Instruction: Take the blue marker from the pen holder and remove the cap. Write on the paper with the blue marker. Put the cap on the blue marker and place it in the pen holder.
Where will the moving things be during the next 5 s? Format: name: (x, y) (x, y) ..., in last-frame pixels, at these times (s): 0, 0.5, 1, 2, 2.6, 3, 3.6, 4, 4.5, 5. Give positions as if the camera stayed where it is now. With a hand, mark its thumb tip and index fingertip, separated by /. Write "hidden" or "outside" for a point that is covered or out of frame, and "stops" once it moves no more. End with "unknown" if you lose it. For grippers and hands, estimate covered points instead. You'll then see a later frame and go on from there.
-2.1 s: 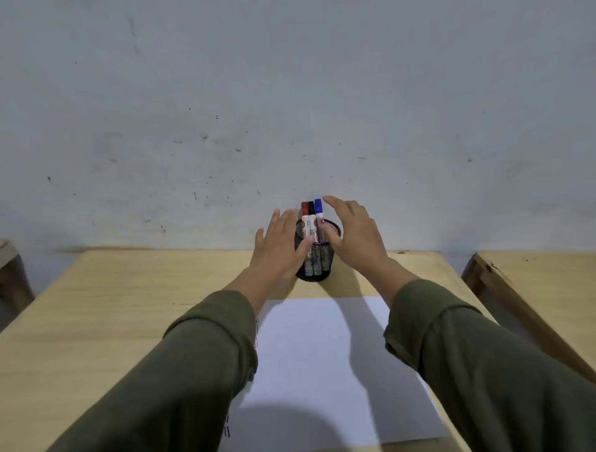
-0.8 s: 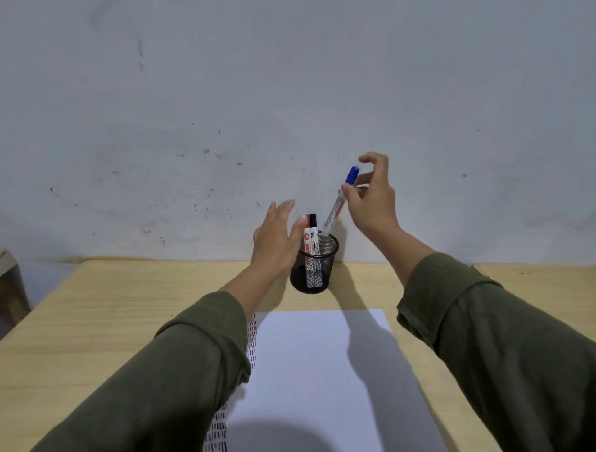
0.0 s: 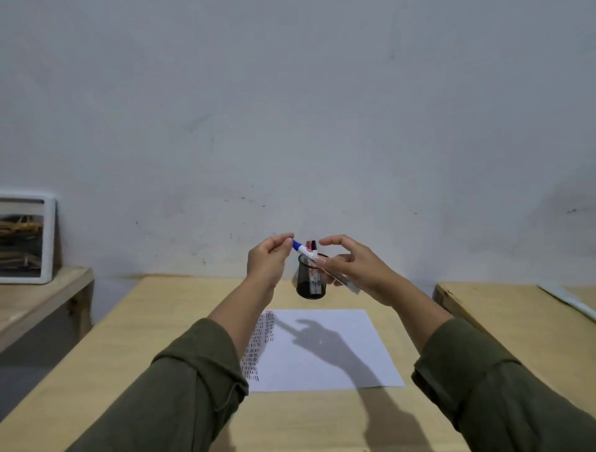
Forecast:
blue marker: (323, 266) (338, 246) (334, 250) (313, 295) (307, 306) (302, 323) (295, 332) (295, 333) (301, 329) (308, 309)
blue marker cap: (296, 245) (299, 238) (298, 240) (236, 302) (238, 319) (237, 321) (237, 321) (237, 321) (237, 321) (243, 321)
left hand: (290, 241)/(294, 235) (294, 228)/(297, 238) (292, 236)/(302, 232) (242, 299)/(243, 300) (242, 317)/(236, 306) (246, 338)/(223, 317) (251, 348)/(222, 316) (251, 348)/(222, 317) (245, 336)/(222, 313) (239, 315)/(249, 310)
right hand: (317, 259)/(317, 245) (316, 239)/(309, 235) (325, 236)/(311, 241) (296, 294)/(291, 288) (289, 302)/(284, 303) (281, 326)/(278, 323) (275, 331)/(273, 336) (274, 334)/(273, 337) (282, 326)/(278, 327) (289, 305)/(283, 307)

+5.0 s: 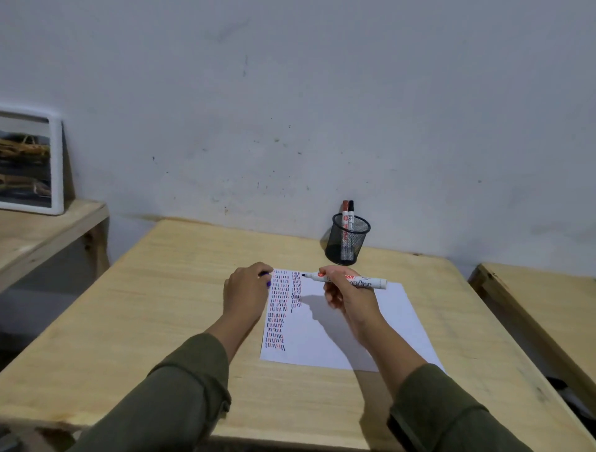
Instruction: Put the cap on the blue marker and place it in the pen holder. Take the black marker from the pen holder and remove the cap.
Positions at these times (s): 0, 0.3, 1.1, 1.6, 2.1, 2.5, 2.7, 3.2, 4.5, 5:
blue marker: (346, 281) (351, 265) (377, 263) (372, 263) (386, 211) (374, 199) (367, 208) (359, 219) (350, 223) (350, 223)
black marker: (350, 229) (350, 229) (350, 229) (350, 229) (350, 229) (350, 229) (350, 229) (350, 229) (369, 192) (376, 246)
blue marker cap: (268, 281) (287, 256) (329, 253) (334, 242) (394, 183) (382, 178) (373, 187) (361, 200) (349, 205) (349, 205)
black marker cap: (351, 205) (351, 205) (351, 205) (351, 205) (351, 205) (351, 205) (351, 205) (351, 205) (381, 177) (349, 213)
left hand: (264, 274)/(275, 271) (281, 251)/(285, 248) (325, 249)/(325, 244) (326, 234)/(322, 225) (355, 208)/(341, 200) (346, 214)/(331, 204) (345, 217)/(332, 207) (346, 222)/(338, 210) (346, 198)/(337, 192) (346, 208)/(352, 204)
right hand: (326, 273)/(318, 275) (327, 255)/(319, 257) (349, 251)/(337, 252) (393, 253)/(358, 249) (381, 216)/(401, 175) (369, 205)/(382, 169) (365, 213)/(372, 179) (355, 226)/(359, 195) (373, 185)/(388, 166) (361, 218)/(363, 206)

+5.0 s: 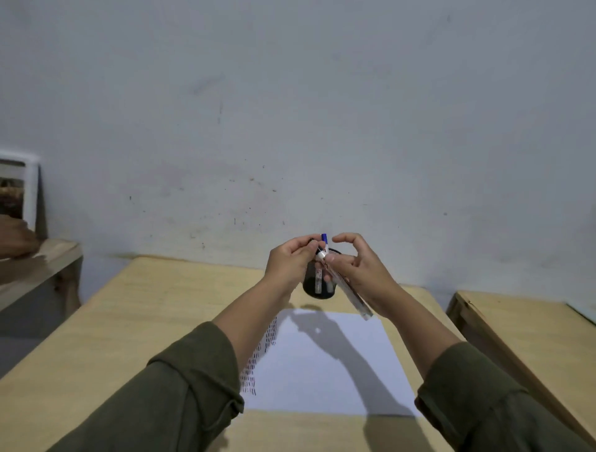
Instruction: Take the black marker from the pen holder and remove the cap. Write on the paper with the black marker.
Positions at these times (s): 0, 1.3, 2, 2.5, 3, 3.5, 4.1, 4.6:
black marker: (342, 282) (336, 293) (315, 334) (313, 341) (307, 344) stops
black marker cap: (317, 250) (289, 271) (229, 323) (225, 327) (223, 319) (221, 311) (226, 329) (227, 330)
left hand: (314, 245)/(320, 241) (283, 262)/(293, 264) (238, 324)/(241, 323) (234, 332)/(222, 313) (228, 325)/(215, 309) (224, 311)/(226, 308) (229, 331)/(237, 322) (234, 331)/(226, 310)
right hand: (327, 255)/(329, 243) (320, 273)/(305, 269) (297, 320)/(292, 321) (303, 320)/(291, 329) (294, 332)/(284, 334) (296, 329)/(287, 333) stops

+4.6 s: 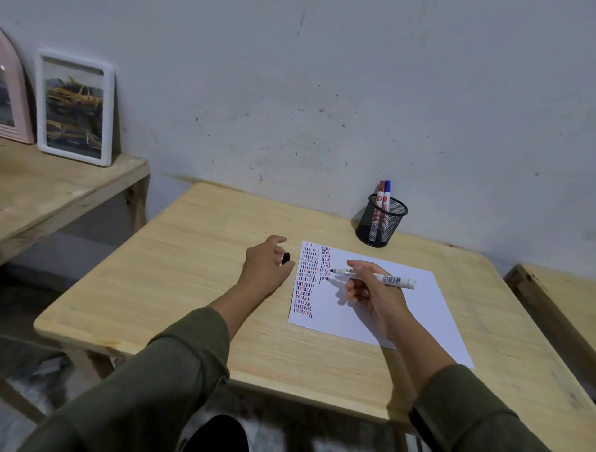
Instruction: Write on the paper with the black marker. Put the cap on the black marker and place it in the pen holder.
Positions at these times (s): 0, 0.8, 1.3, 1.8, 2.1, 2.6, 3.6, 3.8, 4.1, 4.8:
black marker: (374, 278) (367, 282) (364, 284) (364, 284) (372, 282) (397, 267) (452, 260) (463, 264) (456, 254) (445, 164)
black marker cap: (285, 258) (286, 259) (286, 259) (286, 259) (286, 259) (307, 246) (365, 239) (373, 243) (373, 226) (448, 152)
left hand: (292, 260)/(285, 240) (304, 281)/(272, 262) (302, 283)/(271, 262) (302, 282)/(271, 261) (297, 270)/(278, 248) (306, 242)/(311, 237) (363, 232)/(366, 232) (369, 239)/(373, 237) (362, 219)/(362, 213) (391, 191)/(374, 182)
right hand: (354, 268)/(345, 265) (342, 275)/(337, 275) (340, 278)/(334, 277) (340, 280)/(335, 279) (345, 274)/(341, 271) (363, 257)/(357, 252) (388, 241)/(378, 236) (395, 244)/(382, 241) (438, 242)/(397, 231) (427, 179)/(455, 139)

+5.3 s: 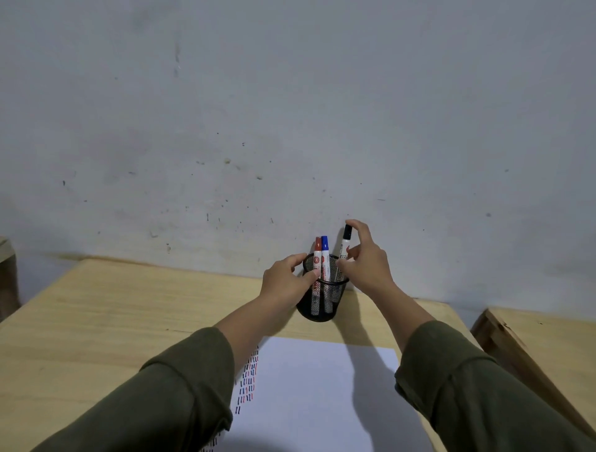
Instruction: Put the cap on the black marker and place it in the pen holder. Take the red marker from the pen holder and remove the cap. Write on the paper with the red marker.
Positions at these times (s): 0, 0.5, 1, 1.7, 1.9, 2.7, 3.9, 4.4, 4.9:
black marker: (343, 258) (333, 268) (327, 279) stops
red marker: (317, 274) (317, 274) (317, 274) (322, 269) (324, 269) (353, 330) (349, 375) (329, 415) (308, 413)
black marker cap: (347, 232) (336, 243) (328, 242) stops
red marker cap: (318, 244) (318, 244) (318, 244) (326, 246) (330, 244) (300, 293) (208, 319) (189, 403) (184, 392)
left hand: (318, 269)/(306, 252) (319, 269)/(307, 251) (319, 268)/(307, 250) (319, 272)/(305, 255) (317, 266)/(302, 255) (298, 268)/(304, 274) (198, 302)/(216, 305) (196, 399)/(185, 407) (195, 402)/(174, 363)
right hand: (338, 260)/(344, 221) (334, 259)/(334, 230) (321, 260)/(321, 246) (319, 259)/(323, 242) (325, 255)/(335, 231) (356, 317)/(341, 292) (321, 352)/(306, 355) (294, 403)/(284, 400) (275, 405)/(265, 398)

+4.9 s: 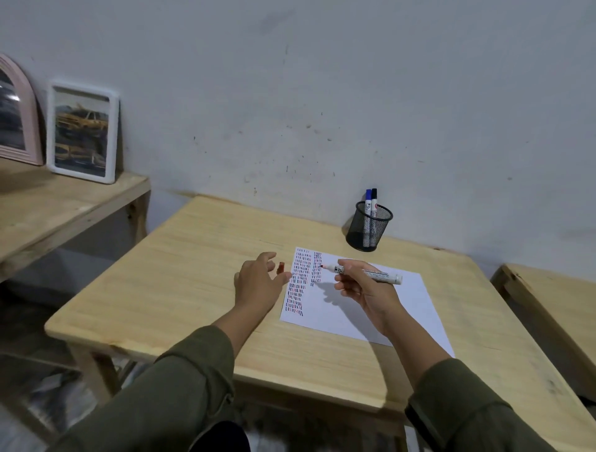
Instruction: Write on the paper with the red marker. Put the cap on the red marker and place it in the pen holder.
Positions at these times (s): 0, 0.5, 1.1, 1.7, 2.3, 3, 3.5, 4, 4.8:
red marker: (363, 273) (357, 277) (349, 279) (350, 279) (367, 268) (379, 251) (391, 251) (392, 240) (406, 179)
red marker cap: (280, 267) (280, 268) (280, 268) (280, 268) (281, 265) (327, 241) (348, 240) (355, 226) (421, 158)
left hand: (289, 270)/(273, 251) (295, 288)/(265, 265) (295, 289)/(265, 264) (296, 289)/(264, 265) (277, 264)/(286, 256) (326, 239)/(328, 238) (348, 234)/(349, 239) (351, 224)/(354, 221) (374, 204)/(360, 194)
right hand: (343, 266)/(337, 264) (332, 275)/(330, 273) (328, 278)/(325, 276) (329, 281)/(326, 279) (340, 264)/(337, 262) (352, 243)/(346, 240) (363, 242)/(354, 237) (394, 236)/(377, 226) (406, 179)/(424, 145)

